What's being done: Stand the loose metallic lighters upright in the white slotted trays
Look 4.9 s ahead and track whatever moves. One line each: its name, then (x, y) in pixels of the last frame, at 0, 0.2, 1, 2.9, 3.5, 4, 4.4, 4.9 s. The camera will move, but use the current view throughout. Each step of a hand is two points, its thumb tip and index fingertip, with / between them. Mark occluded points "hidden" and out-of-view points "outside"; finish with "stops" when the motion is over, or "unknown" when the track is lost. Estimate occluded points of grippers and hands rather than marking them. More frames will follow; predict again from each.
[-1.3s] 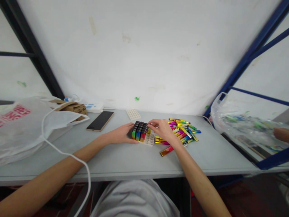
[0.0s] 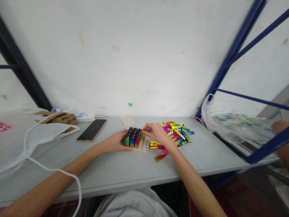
green and gold lighter: hidden hidden hidden (156, 136) (155, 137) (156, 126) (158, 124) (153, 127)
right hand: (142, 132)/(143, 133) (142, 132)/(143, 132) (158, 142)/(156, 138) unknown

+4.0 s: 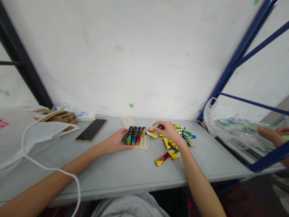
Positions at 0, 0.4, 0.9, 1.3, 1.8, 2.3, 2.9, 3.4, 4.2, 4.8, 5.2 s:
green and gold lighter: (157, 128) (159, 126) (153, 129) (155, 128) (153, 126) (147, 135) stops
silver and gold lighter: hidden hidden hidden hidden hidden hidden hidden hidden (162, 130) (162, 124) (161, 123)
right hand: (153, 128)/(153, 129) (154, 121)/(154, 128) (148, 129)/(153, 136) (149, 127)/(153, 135) (149, 126)/(150, 130) (146, 137)/(149, 142) (146, 142)/(148, 142) (166, 133)/(165, 130) (166, 135)/(164, 134) (161, 119)/(162, 123) (159, 119)/(157, 122)

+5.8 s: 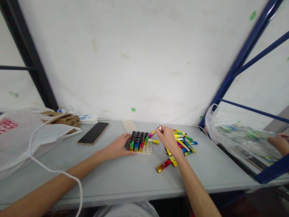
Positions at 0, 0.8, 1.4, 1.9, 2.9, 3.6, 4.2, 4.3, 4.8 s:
silver and gold lighter: (160, 129) (157, 131) (148, 142) stops
blue and gold lighter: hidden hidden hidden hidden (187, 140) (165, 128) (161, 132) (161, 131) (156, 130)
right hand: (157, 129)/(159, 135) (154, 130)/(156, 136) (148, 142)/(151, 147) (146, 143)/(150, 144) (185, 144)/(186, 144) (160, 125)/(161, 133) (155, 129)/(161, 136) (156, 130)/(161, 137) (154, 130)/(154, 134)

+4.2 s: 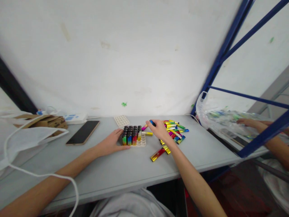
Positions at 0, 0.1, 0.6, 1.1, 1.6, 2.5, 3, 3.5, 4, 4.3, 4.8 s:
blue and gold lighter: (153, 124) (154, 123) (148, 123) (141, 136) (140, 138) stops
red and gold lighter: hidden hidden hidden hidden hidden (162, 122) (158, 114) (152, 117) (150, 124) stops
right hand: (147, 122)/(153, 128) (148, 122)/(153, 128) (145, 123)/(146, 127) (141, 135)/(146, 139) (139, 138)/(144, 141) (161, 122)/(160, 122) (155, 112)/(158, 116) (147, 117)/(150, 124) (147, 119)/(150, 128) (148, 118)/(151, 128) (146, 117)/(143, 122)

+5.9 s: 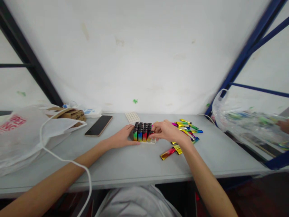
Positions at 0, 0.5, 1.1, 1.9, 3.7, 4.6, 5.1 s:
magenta and gold lighter: (155, 124) (155, 124) (155, 124) (153, 123) (158, 114) (153, 128) (152, 127)
right hand: (150, 137)/(153, 135) (146, 137)/(156, 140) (167, 113)/(168, 123) (154, 126)/(152, 126) (153, 113)/(154, 120) (150, 129)/(153, 130) (150, 129)/(152, 128)

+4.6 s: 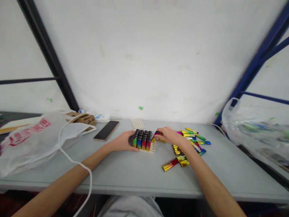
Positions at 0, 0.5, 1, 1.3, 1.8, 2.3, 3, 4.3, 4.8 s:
silver and gold lighter: (161, 140) (161, 140) (161, 140) (161, 139) (162, 127) (162, 125) (162, 124) (154, 134) (154, 134)
right hand: (154, 136)/(157, 138) (154, 137)/(156, 136) (166, 122)/(170, 129) (158, 139)/(158, 137) (158, 125)/(159, 125) (157, 123)/(163, 132) (157, 124)/(161, 131) (170, 130)/(171, 130) (174, 127)/(174, 128)

